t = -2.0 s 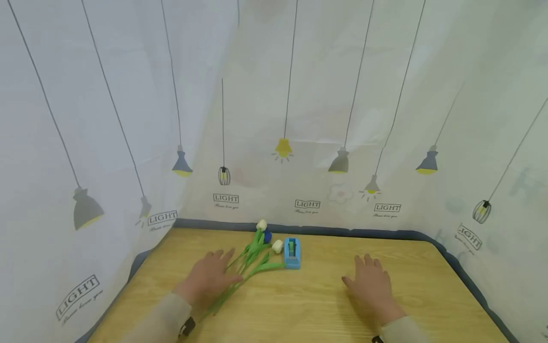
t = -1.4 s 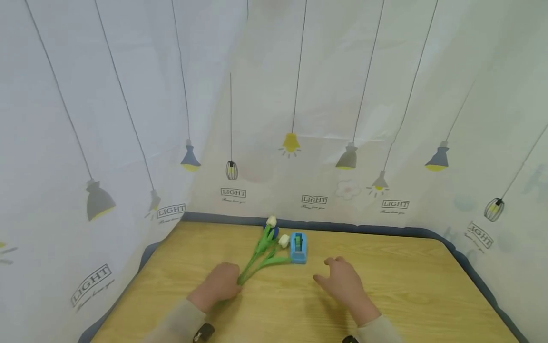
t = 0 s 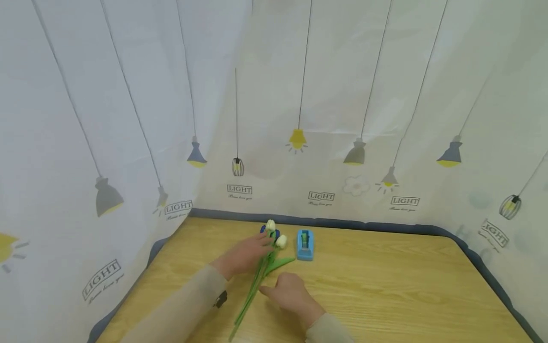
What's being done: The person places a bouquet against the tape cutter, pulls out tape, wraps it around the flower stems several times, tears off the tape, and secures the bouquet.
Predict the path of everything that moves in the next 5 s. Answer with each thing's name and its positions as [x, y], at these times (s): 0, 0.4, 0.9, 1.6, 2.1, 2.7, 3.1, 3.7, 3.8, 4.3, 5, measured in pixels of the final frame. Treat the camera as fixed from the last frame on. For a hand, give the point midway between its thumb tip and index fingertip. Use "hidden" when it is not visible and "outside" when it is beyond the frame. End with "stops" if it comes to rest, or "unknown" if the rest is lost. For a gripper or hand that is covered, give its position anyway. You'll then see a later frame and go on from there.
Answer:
bouquet of white and blue tulips: [263, 267] [263, 267] [264, 266] [262, 265] [265, 269] [281, 269] stops
left hand: [269, 250] [272, 256] [264, 258] [262, 258] [263, 265] [277, 266] [277, 264] [279, 262] [279, 261] [281, 263] [294, 235]
right hand: [270, 290] [259, 289] [269, 294] [286, 286] [296, 281] [313, 272] [314, 271] [313, 271] [313, 270] [314, 270] [318, 261]

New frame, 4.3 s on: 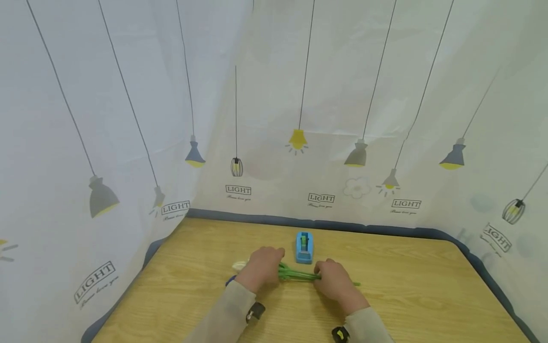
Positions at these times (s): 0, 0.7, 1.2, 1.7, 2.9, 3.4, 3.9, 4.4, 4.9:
left hand: [280, 265] [293, 237] [297, 242] stops
right hand: [314, 273] [317, 264] [316, 263] [311, 260] [306, 246] [305, 247] [303, 248] [307, 254] [306, 255]

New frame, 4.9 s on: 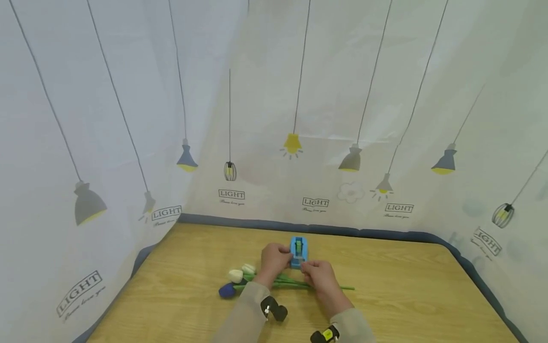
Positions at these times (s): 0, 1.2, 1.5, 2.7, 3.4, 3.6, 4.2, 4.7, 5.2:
right hand: [301, 260] [301, 278] [301, 280] [304, 285] [303, 281] [309, 270] [310, 281] [311, 285] [306, 286]

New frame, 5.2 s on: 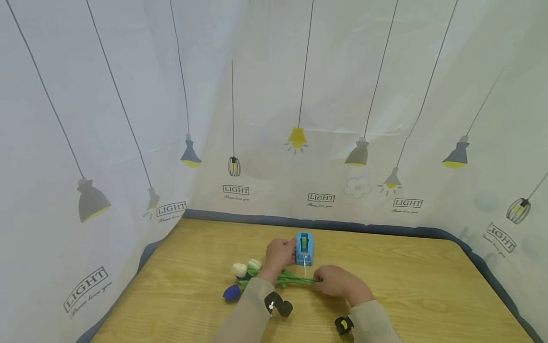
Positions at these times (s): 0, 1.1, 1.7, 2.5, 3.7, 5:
bouquet of white and blue tulips: [281, 278] [279, 250] stops
left hand: [296, 239] [303, 262] [295, 241] [294, 243] stops
right hand: [312, 282] [315, 262] [311, 262] [315, 267] stops

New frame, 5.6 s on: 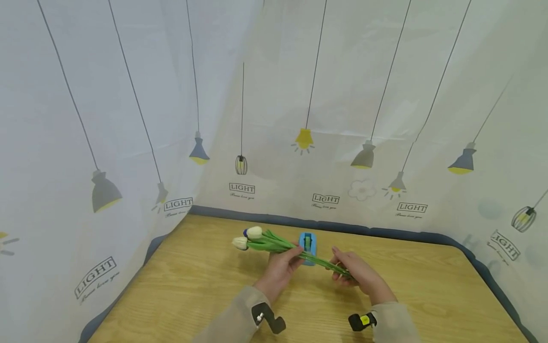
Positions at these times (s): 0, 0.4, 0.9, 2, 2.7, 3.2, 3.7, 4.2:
right hand: [327, 254] [321, 257] [320, 262] stops

